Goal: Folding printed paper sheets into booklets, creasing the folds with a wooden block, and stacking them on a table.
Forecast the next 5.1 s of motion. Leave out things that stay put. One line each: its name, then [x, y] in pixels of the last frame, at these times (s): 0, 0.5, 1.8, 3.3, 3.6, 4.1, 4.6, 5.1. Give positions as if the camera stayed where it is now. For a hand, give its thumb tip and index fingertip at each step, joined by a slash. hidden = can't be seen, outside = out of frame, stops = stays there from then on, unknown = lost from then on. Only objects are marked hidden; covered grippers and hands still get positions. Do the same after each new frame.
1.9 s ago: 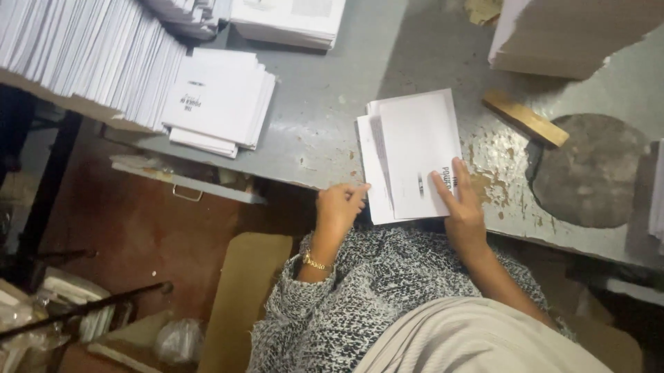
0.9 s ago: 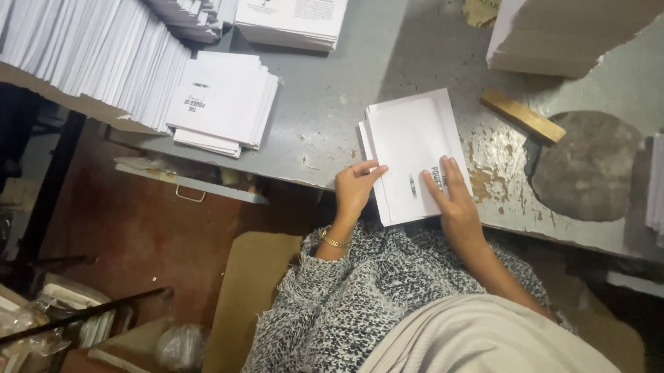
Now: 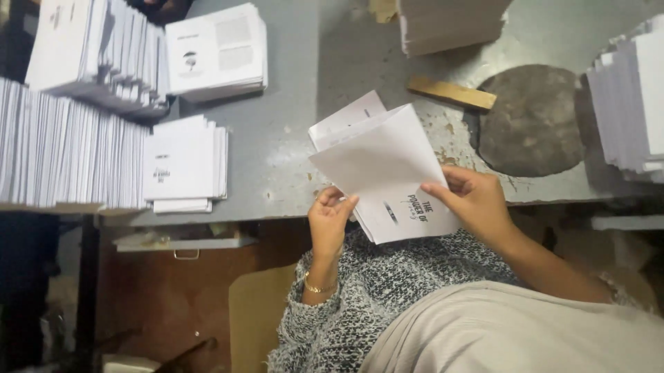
folded white sheets with title cover: [388, 174] [389, 183] [386, 186] [361, 151] [360, 150] [366, 148] [360, 151] [355, 151]
wooden block: [452, 93] [452, 93] [452, 93] [452, 93] [452, 93] [452, 93] [441, 92] [421, 133]
left hand: [354, 198]/[342, 189] [352, 203]/[340, 194] [352, 205]/[341, 195] [332, 170]/[300, 149] [353, 160]/[358, 142] [385, 163]/[393, 141] [389, 169]/[387, 143] [388, 166]/[356, 125]
right hand: [420, 188]/[426, 168] [443, 188]/[442, 179] [453, 196]/[445, 190] [391, 137]/[391, 133] [391, 136]/[390, 133] [406, 133]/[402, 134] [424, 98]/[420, 83] [415, 153]/[398, 148]

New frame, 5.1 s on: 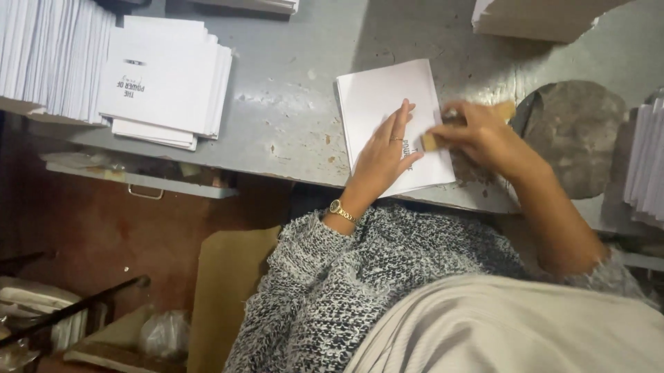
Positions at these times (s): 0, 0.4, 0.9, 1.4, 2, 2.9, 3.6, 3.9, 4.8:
folded white sheets with title cover: [394, 126] [394, 126] [396, 128] [389, 147] [430, 183] [398, 157] [429, 131] [455, 153] [589, 148]
stack of folded printed pages: hidden hidden hidden hidden hidden hidden [380, 191] [404, 175] [414, 171]
wooden block: [469, 125] [479, 149] [462, 53] [465, 64] stops
left hand: [423, 153]/[408, 98] [427, 156]/[408, 99] [423, 156]/[408, 101] [336, 175]/[344, 201] [388, 196]/[374, 185] [388, 177]/[371, 163] [367, 175]/[374, 167] [385, 171]/[378, 154] [384, 177]/[374, 162]
right hand: [449, 144]/[433, 134] [459, 167]/[438, 153] [434, 56]/[427, 38] [411, 163]/[419, 128] [458, 185]/[452, 160] [432, 159]/[448, 138] [475, 145]/[488, 123] [460, 154]/[469, 144] [484, 158]/[496, 130]

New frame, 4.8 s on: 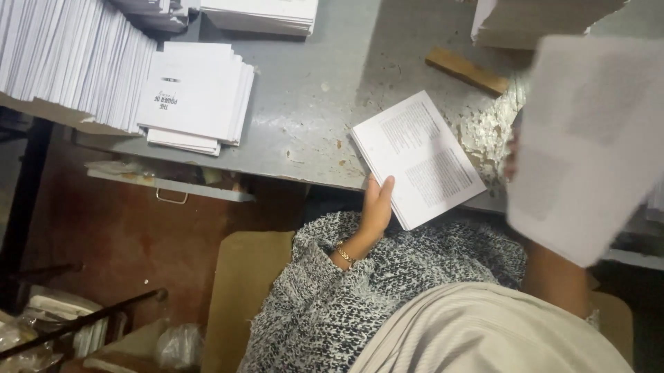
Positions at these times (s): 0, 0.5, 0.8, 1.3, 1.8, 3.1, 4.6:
folded white sheets with title cover: [591, 145] [401, 182] [402, 184] [434, 149] [416, 165] [430, 159] [507, 146]
stack of folded printed pages: [418, 160] [417, 127] [420, 124] [376, 168] hidden hidden hidden
left hand: [392, 174]/[383, 163] [393, 171]/[386, 158] [392, 171]/[387, 159] [381, 173]/[384, 165] [391, 179]/[395, 174] [397, 181]/[392, 165] [444, 186]/[440, 163]
right hand: [489, 158]/[500, 132] [436, 168]/[442, 157] [438, 170]/[444, 158] [479, 159]/[491, 139] [447, 169]/[456, 156] [470, 166]/[469, 148] [577, 191]/[577, 182]

